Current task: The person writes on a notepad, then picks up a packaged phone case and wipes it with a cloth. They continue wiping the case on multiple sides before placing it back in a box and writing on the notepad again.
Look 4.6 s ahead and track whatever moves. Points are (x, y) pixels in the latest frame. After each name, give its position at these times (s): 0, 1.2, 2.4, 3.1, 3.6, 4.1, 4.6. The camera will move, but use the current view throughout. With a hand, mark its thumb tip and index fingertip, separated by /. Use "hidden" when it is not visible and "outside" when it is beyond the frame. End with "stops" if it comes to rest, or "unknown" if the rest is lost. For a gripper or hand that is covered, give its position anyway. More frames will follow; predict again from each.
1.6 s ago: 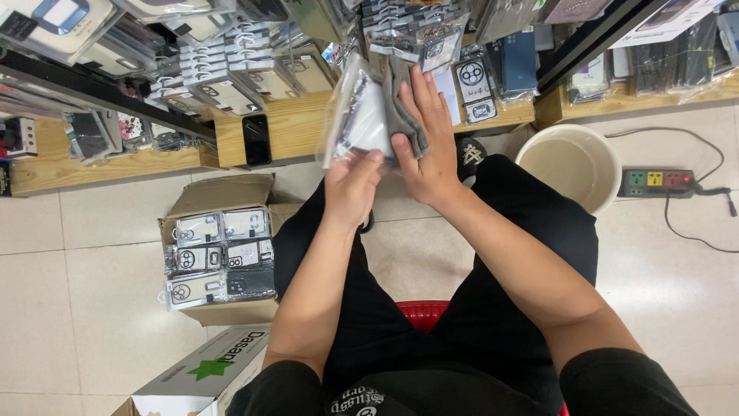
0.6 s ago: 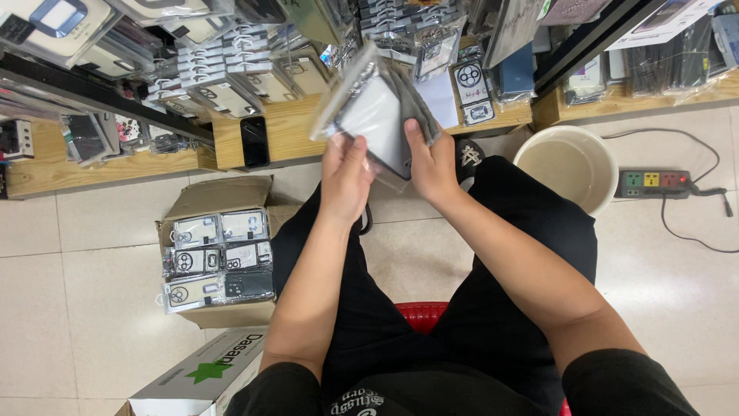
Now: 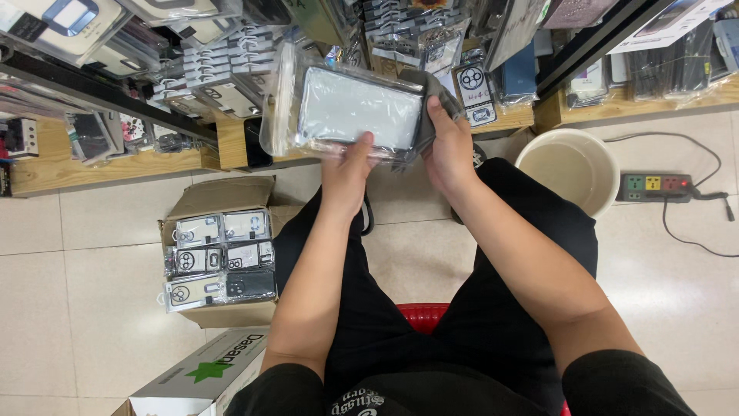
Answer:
blue phone case in clear plastic bag: (352, 109) (355, 119) (407, 182) (324, 118) (309, 130) (397, 207) (381, 169)
gray cleaning cloth: (432, 106) (352, 176) (408, 110) (353, 181) (399, 181) (376, 126) (434, 119)
left hand: (370, 145)/(358, 131) (328, 129)/(367, 106) (396, 191)/(396, 123) (287, 122)/(290, 96) (292, 121)/(253, 93) (395, 185)/(392, 134) (373, 182)/(360, 128)
right hand: (432, 89)/(434, 103) (352, 231)/(329, 189) (417, 139)/(406, 85) (346, 240)/(325, 205) (422, 149)/(418, 162) (384, 184)/(357, 145) (465, 92)/(466, 115)

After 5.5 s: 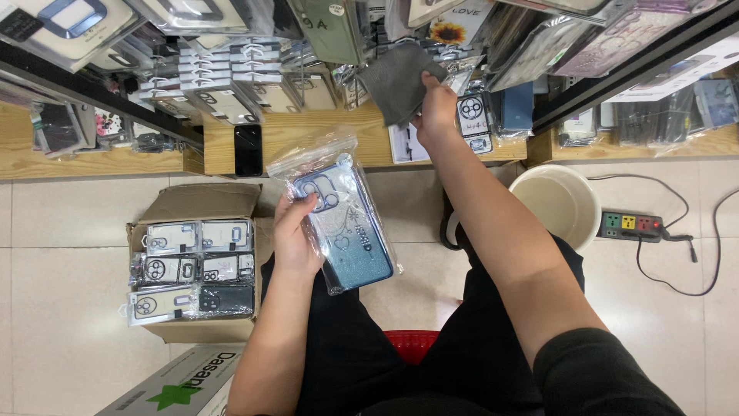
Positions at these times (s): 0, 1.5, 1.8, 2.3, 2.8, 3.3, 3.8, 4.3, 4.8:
blue phone case in clear plastic bag: (341, 222) (346, 215) (347, 212) (348, 209) (345, 205) (370, 253) (464, 336) (471, 346) (422, 304)
gray cleaning cloth: (400, 81) (417, 92) stops
white lined notepad: (408, 141) (408, 141) (415, 138) (407, 137) (414, 144) (448, 252) (532, 348) (537, 369) (538, 370)
black and clear pen: hidden hidden hidden hidden (452, 161) (515, 255) (587, 373) (604, 360) (616, 374)
left hand: (315, 203)/(312, 181) (335, 183)/(329, 175) (337, 183)/(331, 176) (334, 179)/(331, 171) (323, 182)/(320, 174) (360, 237)/(361, 235) (466, 322)/(473, 315) (480, 345)/(484, 336) (418, 328)/(407, 282)
right hand: (427, 79)/(423, 83) (422, 143)/(425, 144) (445, 142)/(461, 143) (427, 152)/(455, 143) (425, 164)/(442, 162) (476, 299)/(486, 271) (546, 387)/(553, 381) (538, 373)/(555, 363) (554, 377)/(571, 359)

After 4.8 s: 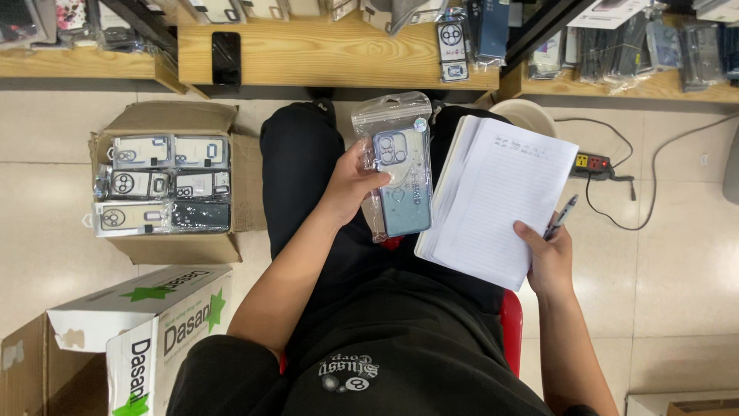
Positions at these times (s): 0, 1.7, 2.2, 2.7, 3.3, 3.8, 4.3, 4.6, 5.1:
blue phone case in clear plastic bag: (400, 176) (197, 187) (202, 180) stops
white lined notepad: (499, 201) hidden hidden (512, 199) (501, 211) (484, 219) (478, 220) (471, 216) (473, 213)
black and clear pen: (561, 216) hidden hidden (573, 216) (562, 233) (581, 217) (537, 176) (518, 166) (524, 196)
left hand: (397, 180)/(388, 143) (222, 208)/(196, 202) (235, 197)/(224, 188) (236, 168)/(216, 158) (479, 196)/(473, 168) (463, 215)/(441, 160) (454, 220)/(464, 176) (450, 220)/(459, 171) (454, 218)/(465, 166)

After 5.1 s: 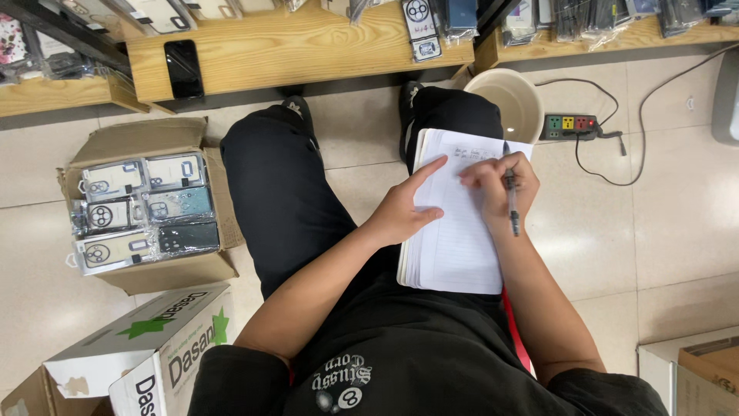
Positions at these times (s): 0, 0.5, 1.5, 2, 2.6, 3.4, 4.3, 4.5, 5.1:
black and clear pen: (510, 188) (509, 175) (543, 192) (538, 186) (486, 180) (481, 185) (489, 185) stops
left hand: (441, 219)/(445, 164) (439, 219)/(443, 164) (439, 222)/(443, 165) (420, 218)/(425, 162) stops
right hand: (486, 173)/(495, 172) (473, 166)/(467, 165) (513, 167)/(510, 181) (506, 168)/(507, 176) (456, 170)/(457, 174) (455, 166)/(455, 180) (464, 166)/(462, 179) stops

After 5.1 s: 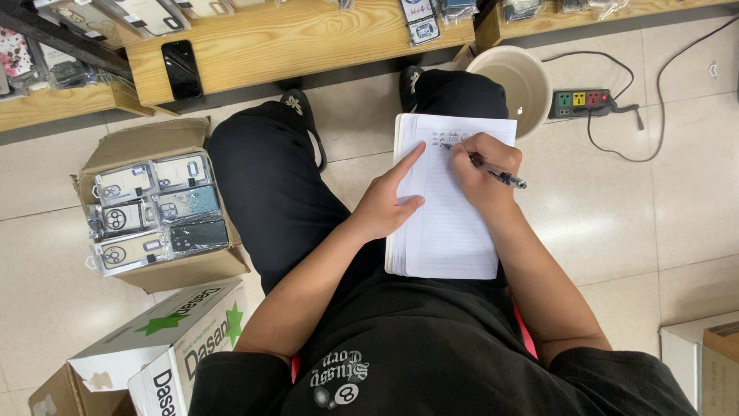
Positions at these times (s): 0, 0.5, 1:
black and clear pen: (486, 166) (491, 166) (505, 165)

